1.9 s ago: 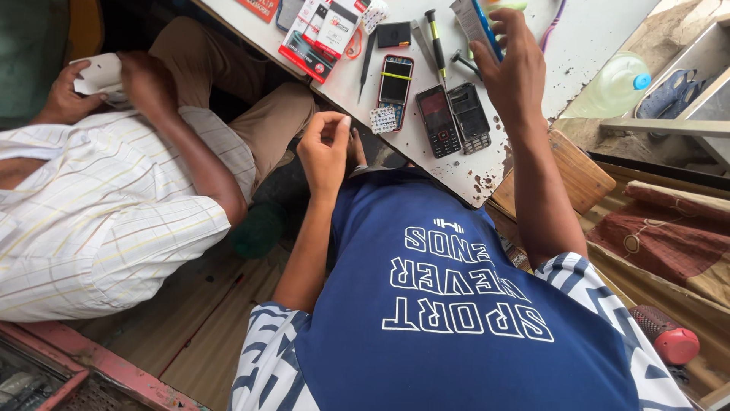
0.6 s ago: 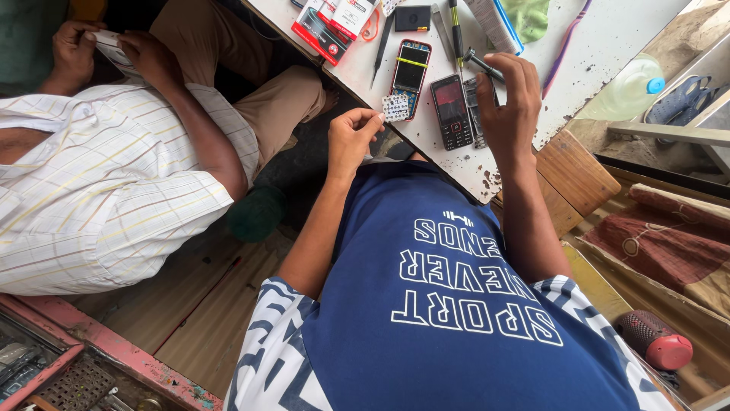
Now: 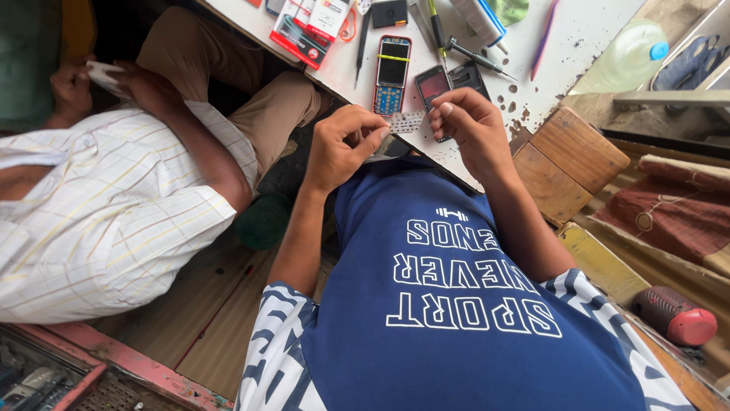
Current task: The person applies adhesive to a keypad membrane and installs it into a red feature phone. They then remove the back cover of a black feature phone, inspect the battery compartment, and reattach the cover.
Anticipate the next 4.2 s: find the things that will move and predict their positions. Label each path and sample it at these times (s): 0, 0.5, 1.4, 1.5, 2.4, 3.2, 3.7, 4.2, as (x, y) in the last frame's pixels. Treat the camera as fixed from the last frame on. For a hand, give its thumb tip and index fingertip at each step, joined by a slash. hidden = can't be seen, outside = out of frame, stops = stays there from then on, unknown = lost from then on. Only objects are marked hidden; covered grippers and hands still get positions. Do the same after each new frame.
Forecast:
white keypad membrane: (407, 122) (449, 181) (440, 192) (447, 181) (490, 136) (455, 115) (451, 108) (453, 106)
red feature phone: (391, 75) (391, 75) (391, 75) (391, 75) (381, 62) (437, 66) (445, 74) (445, 73)
yellow rubber band: (394, 58) (394, 58) (394, 58) (394, 58) (384, 53) (434, 46) (443, 53) (442, 51)
left hand: (384, 129)/(383, 125) (419, 167)/(434, 167) (415, 172)/(432, 166) (407, 135)/(420, 123) (387, 93)/(362, 51) (421, 119)/(412, 40) (438, 119)/(419, 49) (439, 114)/(421, 47)
right hand: (445, 106)/(438, 103) (461, 155)/(455, 154) (462, 180)/(458, 177) (469, 168)/(467, 167) (515, 132)/(511, 132) (481, 116)/(479, 117) (477, 108)/(476, 111) (477, 108)/(475, 109)

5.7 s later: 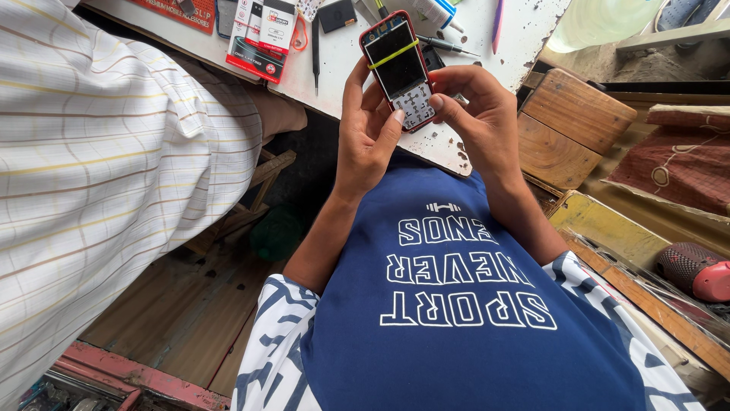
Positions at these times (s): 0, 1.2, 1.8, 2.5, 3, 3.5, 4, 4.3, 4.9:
yellow rubber band: (394, 55) (402, 67) (399, 64) (396, 60) (393, 56) (393, 54) (396, 55) (401, 58) (401, 65)
right hand: (433, 102)/(434, 78) (424, 101)/(431, 86) (423, 106)/(428, 85) (423, 107)/(429, 82) (416, 118)/(423, 83) (417, 118)/(424, 81) (420, 116)/(427, 81) (425, 102)/(432, 78) (421, 107)/(429, 86)

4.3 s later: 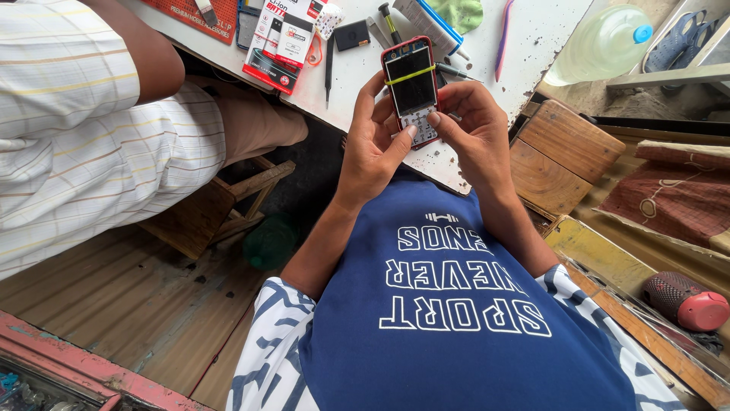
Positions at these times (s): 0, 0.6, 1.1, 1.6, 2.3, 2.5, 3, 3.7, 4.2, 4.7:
white keypad membrane: (419, 126) (418, 130) (376, 145) (377, 149) (374, 150) (384, 161) (380, 169) (371, 150) (379, 154) (375, 158)
red feature phone: (413, 92) (412, 97) (378, 117) (385, 120) (391, 128) (406, 145) (402, 149) (381, 124) (384, 127) (383, 130)
yellow rubber band: (411, 75) (411, 81) (384, 102) (395, 110) (416, 115) (423, 120) (422, 131) (401, 101) stops
left hand: (413, 129)/(390, 68) (412, 130)/(390, 74) (403, 139)/(370, 92) (407, 143)/(381, 95) (403, 153)/(394, 103) (412, 170)/(408, 115) (408, 178)/(403, 120) (394, 142)/(368, 95) (397, 150)/(372, 99) (394, 152)/(368, 101)
right hand: (431, 117)/(438, 96) (427, 122)/(434, 103) (414, 131)/(411, 118) (411, 123)/(412, 112) (442, 121)/(448, 114) (439, 116)/(444, 109) (421, 124)/(422, 120) (406, 122)/(414, 103) (400, 120)/(405, 110) (404, 106)/(411, 103)

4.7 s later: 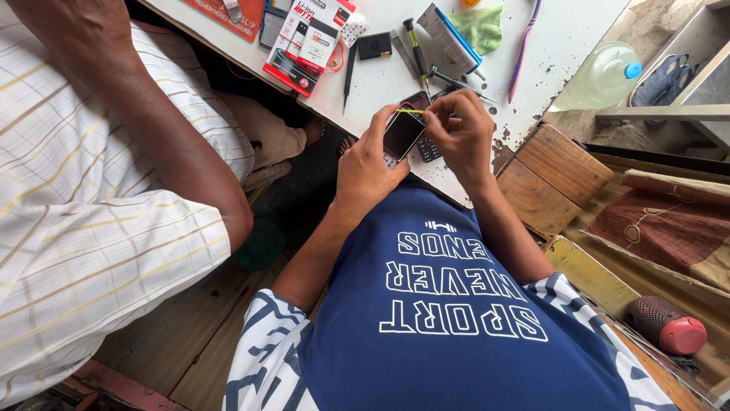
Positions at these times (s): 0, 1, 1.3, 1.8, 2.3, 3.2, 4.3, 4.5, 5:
white keypad membrane: (390, 161) (356, 164) (332, 211) (318, 220) (315, 225) hidden (312, 230) stops
red feature phone: (401, 135) (365, 141) (338, 189) (321, 202) (322, 209) (331, 208) (324, 218) stops
yellow rubber band: (412, 113) (401, 70) stops
left hand: (409, 158)/(391, 104) (378, 158)/(356, 118) (354, 201)/(326, 170) (332, 211)/(309, 188) (328, 221)/(314, 194) (318, 228)/(329, 198) (321, 234)/(326, 199) (318, 235)/(329, 198) (317, 235)/(332, 199)
right hand: (424, 112)/(431, 111) (411, 127)/(405, 119) (381, 218)/(372, 217) (373, 218)/(371, 213) (370, 205)/(373, 206) (328, 214)/(329, 194) (335, 223)/(322, 192) stops

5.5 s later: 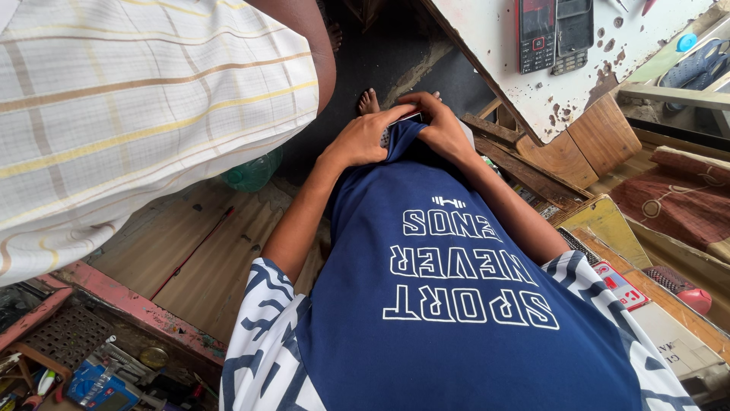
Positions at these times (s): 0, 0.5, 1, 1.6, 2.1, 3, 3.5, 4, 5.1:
white keypad membrane: (384, 138) (383, 136) (372, 143) (370, 145) (378, 143) (368, 145) (368, 140) (431, 94) (429, 28)
red feature phone: (401, 120) (401, 125) (389, 127) (385, 131) (394, 131) (383, 132) (385, 126) (452, 71) outside
purple toothbrush: (648, 6) (648, 6) (648, 6) (648, 6) (648, 6) (648, 6) (648, 6) outside outside
left hand: (379, 146)/(411, 105) (381, 152)/(406, 101) (373, 154)/(403, 117) (371, 159)/(401, 118) (381, 162)/(404, 115) (372, 159)/(399, 117) (383, 151)/(388, 97) (460, 95)/(453, 38) (458, 23)/outside
right hand: (409, 126)/(400, 97) (402, 141)/(399, 92) (415, 134)/(396, 109) (404, 132)/(394, 111) (400, 144)/(391, 103) (407, 133)/(397, 111) (429, 153)/(415, 108) outside (530, 42)/(520, 11)

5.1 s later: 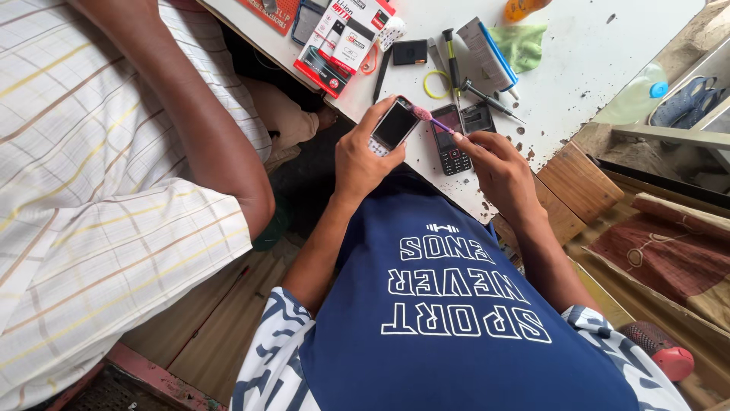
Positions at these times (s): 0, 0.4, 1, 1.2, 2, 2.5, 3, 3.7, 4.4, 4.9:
white keypad membrane: (379, 147) (378, 147) (437, 217) (450, 227) (411, 172) (422, 144) (426, 133) (434, 135) stops
red feature phone: (394, 126) (393, 125) (475, 191) (495, 201) (411, 140) (426, 120) (432, 110) (437, 113) stops
purple toothbrush: (448, 130) (444, 124) (584, 80) (569, 68) (586, 84) stops
black phone back cover: (478, 118) (478, 118) (478, 118) (478, 118) (478, 118) (520, 117) (531, 121) (543, 114) stops
left hand: (403, 141)/(391, 95) (401, 140)/(389, 93) (483, 216)/(476, 143) (505, 223)/(504, 153) (430, 153)/(401, 104) (444, 142)/(419, 94) (437, 135)/(419, 86) (444, 138)/(418, 93) (425, 143)/(423, 129) (429, 149)/(430, 131)
right hand: (469, 150)/(453, 132) (466, 148)/(449, 128) (572, 109)/(577, 87) (547, 98)/(560, 75) (522, 135)/(536, 117) (528, 136)/(544, 118) (548, 128)/(551, 121) (542, 128)/(553, 119) (456, 155)/(456, 138) (441, 157)/(442, 131)

